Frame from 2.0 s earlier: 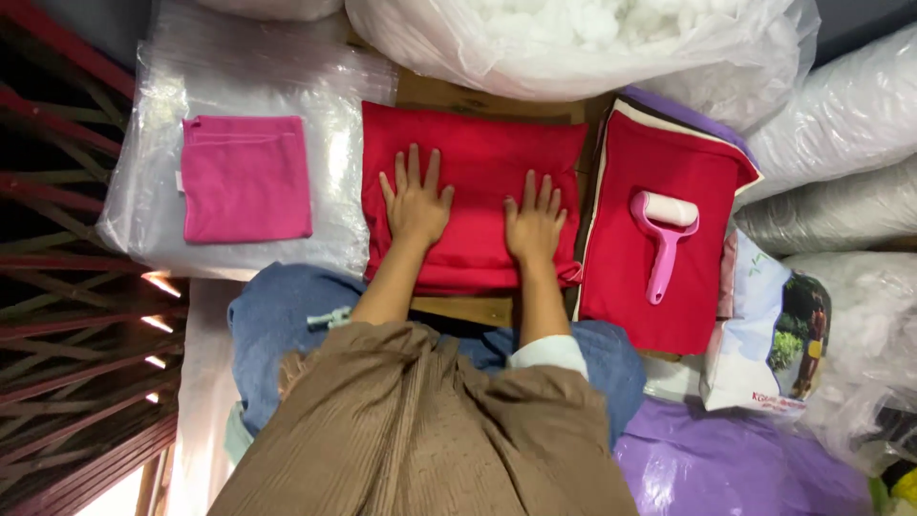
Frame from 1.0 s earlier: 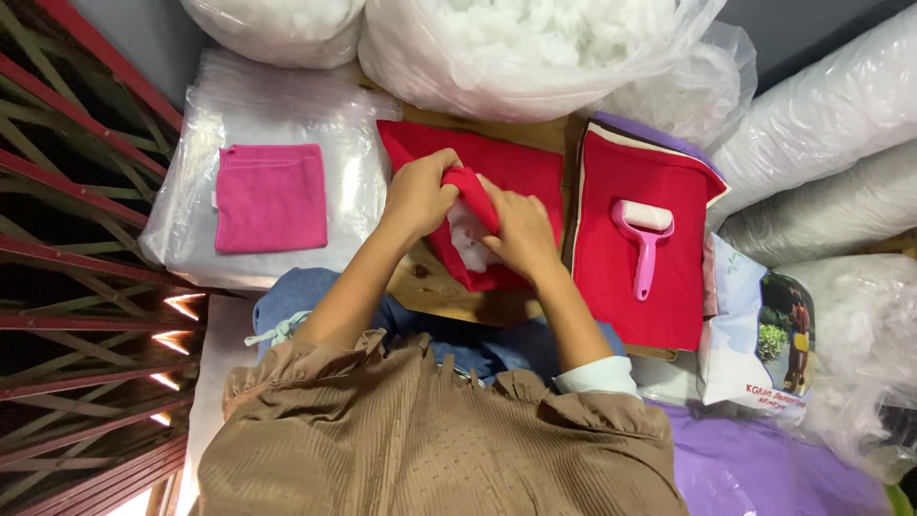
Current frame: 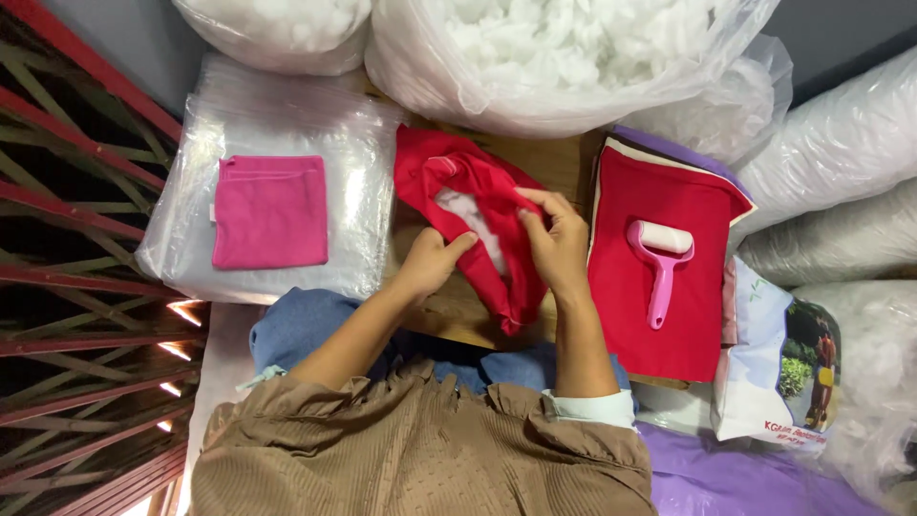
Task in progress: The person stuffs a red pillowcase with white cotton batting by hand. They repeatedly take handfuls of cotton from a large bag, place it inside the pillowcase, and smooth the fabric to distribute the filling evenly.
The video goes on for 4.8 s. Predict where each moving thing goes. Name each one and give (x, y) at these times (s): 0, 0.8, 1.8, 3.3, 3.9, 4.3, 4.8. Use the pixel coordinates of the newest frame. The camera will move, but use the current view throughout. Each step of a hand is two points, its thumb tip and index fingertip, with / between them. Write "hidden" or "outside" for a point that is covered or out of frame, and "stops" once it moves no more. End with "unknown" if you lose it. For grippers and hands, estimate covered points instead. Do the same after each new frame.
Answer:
red pillowcase: (476, 218) (476, 222) (486, 201) (488, 198) (479, 202) (483, 205) (491, 209)
left hand: (473, 240)/(471, 235) (430, 219)/(437, 205) (394, 188)/(409, 185) (421, 210)/(428, 195) (470, 225)/(479, 211) (478, 229)/(487, 214) (474, 250)/(477, 225)
right hand: (521, 213)/(515, 195) (506, 282)/(494, 209) (601, 217)/(612, 214) (574, 233)/(575, 198) (511, 240)/(512, 212) (485, 267)/(491, 223) (492, 255)/(490, 226)

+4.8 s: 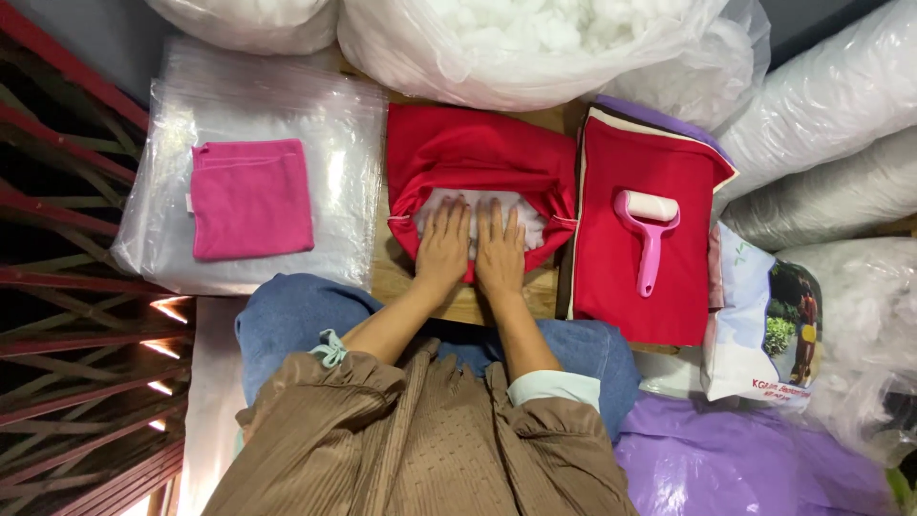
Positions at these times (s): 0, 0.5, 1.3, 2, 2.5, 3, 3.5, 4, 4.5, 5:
red pillowcase: (481, 186) (484, 192) (488, 187) (544, 156) (544, 156) (478, 180) (476, 174) (478, 164) (478, 152) (499, 119)
handful of white cotton: hidden hidden hidden hidden outside (477, 223) (476, 227) hidden hidden hidden
left hand: (466, 230)/(468, 204) (489, 245)/(492, 220) (479, 232)/(484, 202) outside outside (463, 232)/(479, 204) (453, 207)/(461, 201) (446, 170)/(445, 165) (464, 250)/(475, 219) (463, 213)/(463, 219)
right hand: (484, 234)/(481, 205) (504, 235)/(514, 205) (481, 240)/(487, 207) outside outside (487, 249)/(473, 213) (495, 236)/(488, 222) (530, 182)/(530, 174) (494, 256)/(487, 218) (522, 226)/(526, 228)

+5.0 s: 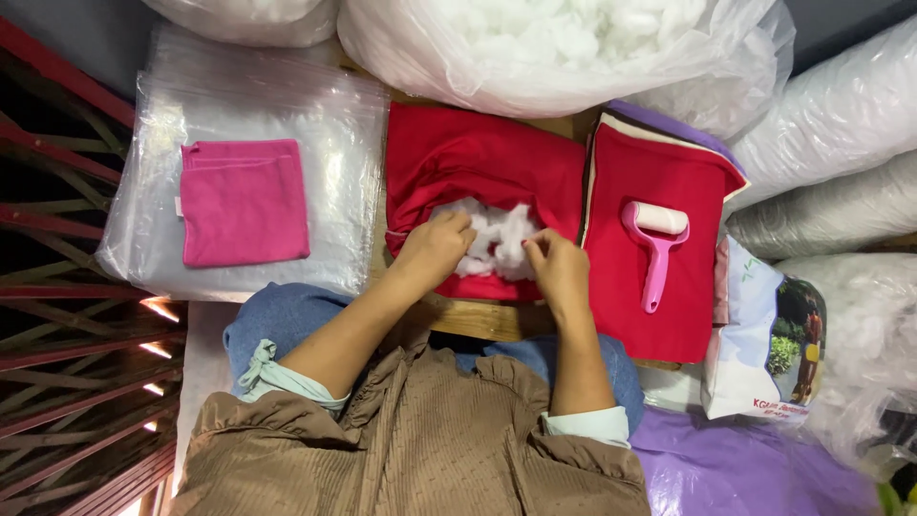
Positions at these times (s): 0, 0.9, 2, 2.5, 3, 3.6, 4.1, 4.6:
handful of white cotton: hidden hidden (600, 21) (610, 16) outside (466, 246) (476, 242) (480, 248)
left hand: (466, 234)/(466, 240) (511, 222)/(511, 215) (561, 32)/(564, 8) (559, 36)/(587, 1) outside (450, 272)/(455, 248) (464, 246)/(463, 242) (457, 234)/(467, 226)
right hand: (527, 248)/(531, 249) (526, 221)/(522, 203) (625, 45)/(627, 12) (629, 38)/outside outside (477, 270)/(473, 219) (481, 264)/(482, 221) (488, 266)/(495, 242)

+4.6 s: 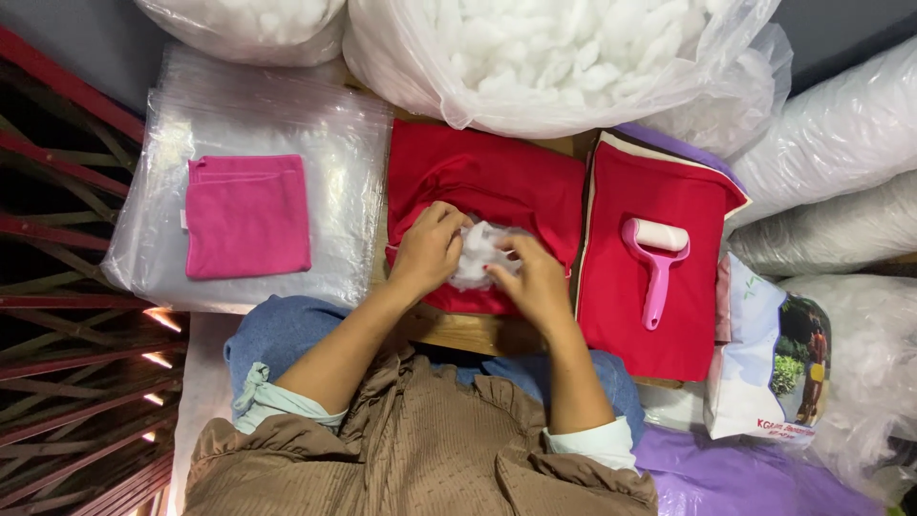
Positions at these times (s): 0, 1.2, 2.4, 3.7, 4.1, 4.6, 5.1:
handful of white cotton: hidden hidden hidden (519, 222) (499, 246) (497, 245) (484, 249)
left hand: (458, 237)/(468, 229) (468, 269)/(478, 241) (491, 249)/(504, 210) (489, 236)/(503, 227) (477, 269)/(475, 236) (464, 244)/(465, 226) (456, 274)/(465, 257)
right hand: (489, 269)/(497, 245) (488, 274)/(489, 235) (501, 251)/(510, 202) (532, 244)/(533, 235) (517, 251)/(523, 235) (531, 246)/(539, 232) (484, 292)/(486, 256)

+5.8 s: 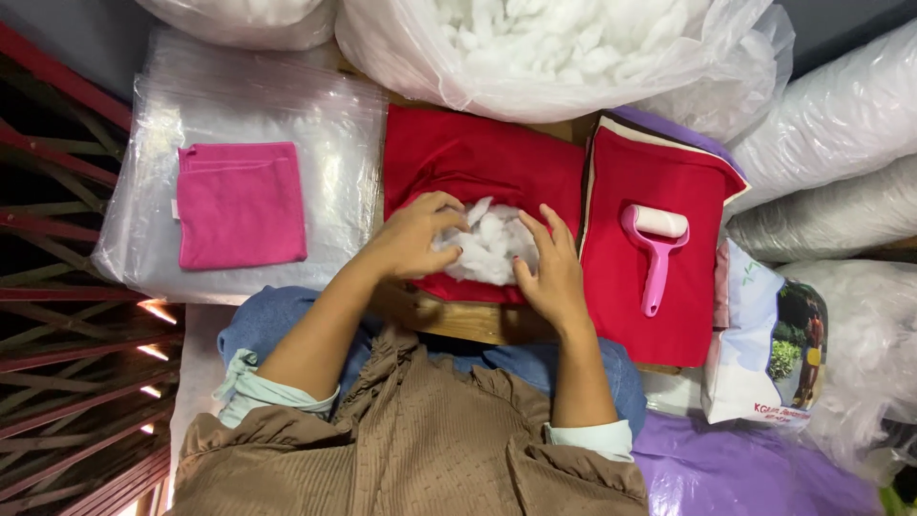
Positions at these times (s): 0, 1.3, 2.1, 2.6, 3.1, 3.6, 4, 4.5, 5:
left hand: (455, 257)/(461, 233) (423, 258)/(429, 252) (447, 254)/(454, 244) (469, 235)/(477, 219) (467, 277)/(482, 220) (469, 234)/(478, 212) (465, 290)/(484, 227) (498, 191)/(514, 164) (499, 61)/(507, 60)
right hand: (520, 266)/(520, 216) (485, 258)/(476, 250) (498, 263)/(492, 237) (504, 270)/(509, 235) (509, 245)/(503, 220) (481, 268)/(483, 213) (491, 277)/(499, 221) (542, 223)/(562, 173) (560, 65)/(557, 59)

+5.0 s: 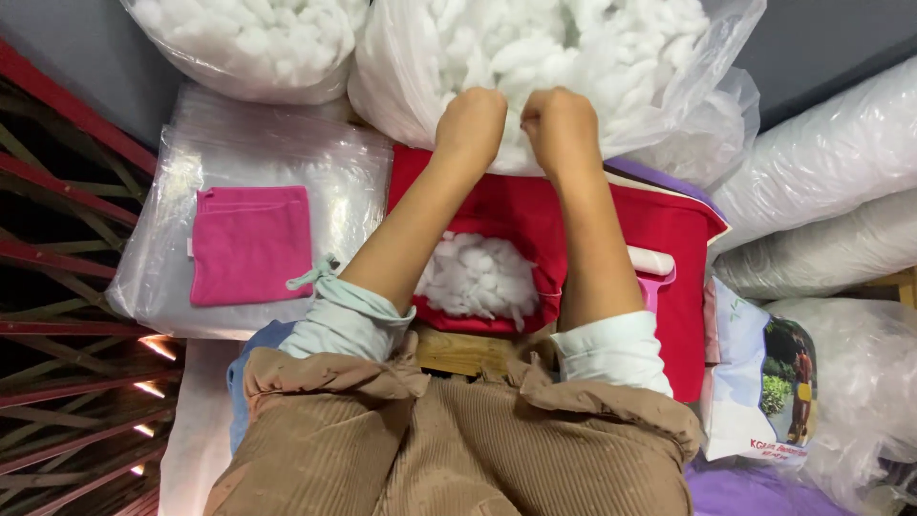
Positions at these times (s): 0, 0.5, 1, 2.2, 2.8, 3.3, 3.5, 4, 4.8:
handful of white cotton: hidden (521, 122) (527, 231) (485, 279) (469, 294) (478, 291) (465, 293) (482, 284) hidden
left hand: (479, 121)/(486, 120) (501, 101)/(509, 101) (478, 247)/(485, 242) (446, 286)/(457, 284) (450, 300)/(451, 278) (448, 298)/(453, 274) (440, 299)/(436, 271) (440, 279)/(444, 272) (443, 294)/(448, 280)
right hand: (531, 124)/(528, 119) (523, 148)/(529, 139) (548, 251)/(550, 245) (522, 279)/(517, 270) (483, 287)/(485, 280) (505, 293)/(517, 295) (475, 308)/(487, 269) (531, 272)/(539, 266) (462, 314)/(461, 282)

